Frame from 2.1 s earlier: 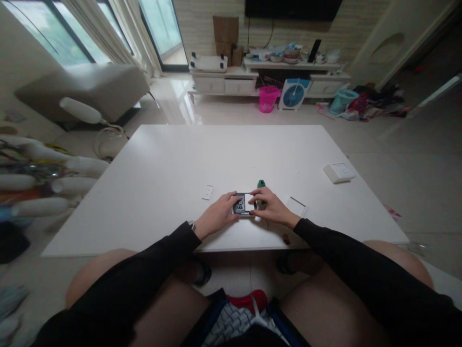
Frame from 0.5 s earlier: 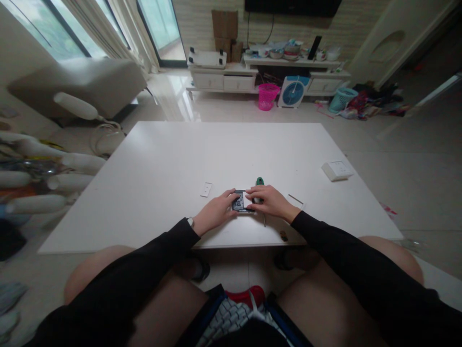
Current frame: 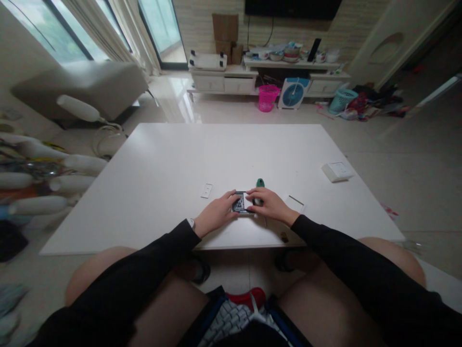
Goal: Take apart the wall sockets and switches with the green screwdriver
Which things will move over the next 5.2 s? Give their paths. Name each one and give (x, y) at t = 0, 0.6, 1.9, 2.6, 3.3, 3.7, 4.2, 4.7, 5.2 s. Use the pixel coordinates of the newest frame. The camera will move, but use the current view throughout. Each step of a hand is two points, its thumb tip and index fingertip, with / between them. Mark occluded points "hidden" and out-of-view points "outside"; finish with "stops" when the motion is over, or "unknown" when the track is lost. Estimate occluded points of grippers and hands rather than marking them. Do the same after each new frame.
small white switch rocker: (207, 191) hidden (226, 194) (230, 201) (231, 203) stops
left hand: (237, 215)/(242, 201) (221, 204)/(226, 192) (225, 201)/(227, 187) (227, 202)/(229, 192) stops

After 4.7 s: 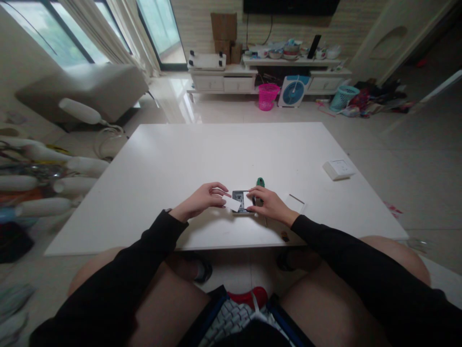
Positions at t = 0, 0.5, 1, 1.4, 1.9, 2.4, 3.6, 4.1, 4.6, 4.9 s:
left hand: (227, 204)/(227, 194) (228, 204)/(229, 194) (233, 204)/(235, 199) (238, 217)/(239, 203) (237, 217)/(242, 203) (236, 219)/(238, 210) (236, 217)/(237, 211) (237, 217)/(235, 211) (237, 217)/(239, 205) (237, 216)/(239, 205)

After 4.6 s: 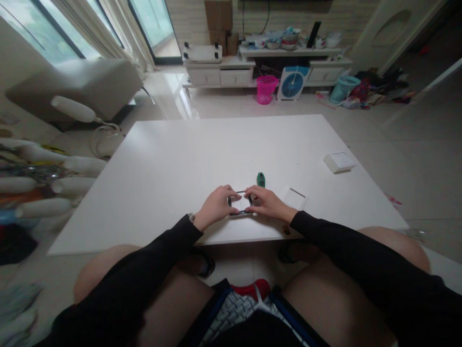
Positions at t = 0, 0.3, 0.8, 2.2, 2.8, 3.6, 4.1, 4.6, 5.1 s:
white square switch cover frame: (295, 200) (295, 200) (295, 200) (280, 194) (280, 189) (247, 198) (247, 204) stops
left hand: (239, 212)/(240, 200) (239, 211)/(240, 201) (240, 212)/(241, 201) (236, 217)/(240, 195) (240, 223)/(244, 195) (240, 199)/(239, 191) (241, 213)/(237, 194) (238, 221)/(243, 195) (238, 221)/(240, 197)
right hand: (245, 210)/(244, 200) (245, 210)/(242, 199) (246, 208)/(240, 199) (285, 206)/(279, 190) (276, 190)/(275, 189) (253, 204)/(251, 190) (256, 218)/(248, 200) (253, 221)/(246, 201) (251, 220)/(244, 201)

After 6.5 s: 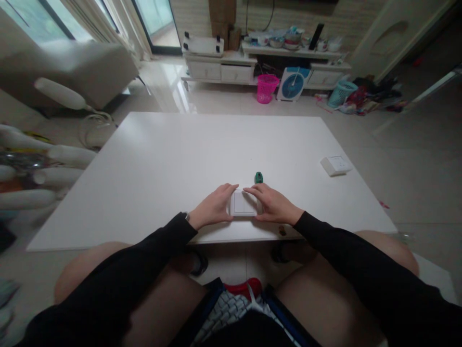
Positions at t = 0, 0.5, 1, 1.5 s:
wall switch body with dark inner plate: (243, 204) (246, 187) (259, 184) (342, 186)
white square switch cover frame: (243, 202) (248, 191) (266, 184) (342, 182)
left hand: (232, 215)/(240, 185) (232, 202)/(241, 182) (243, 215)/(254, 204) (240, 223)/(251, 219)
right hand: (255, 215)/(242, 190) (248, 212)/(259, 173) (254, 202)/(267, 168) (337, 192)/(350, 172)

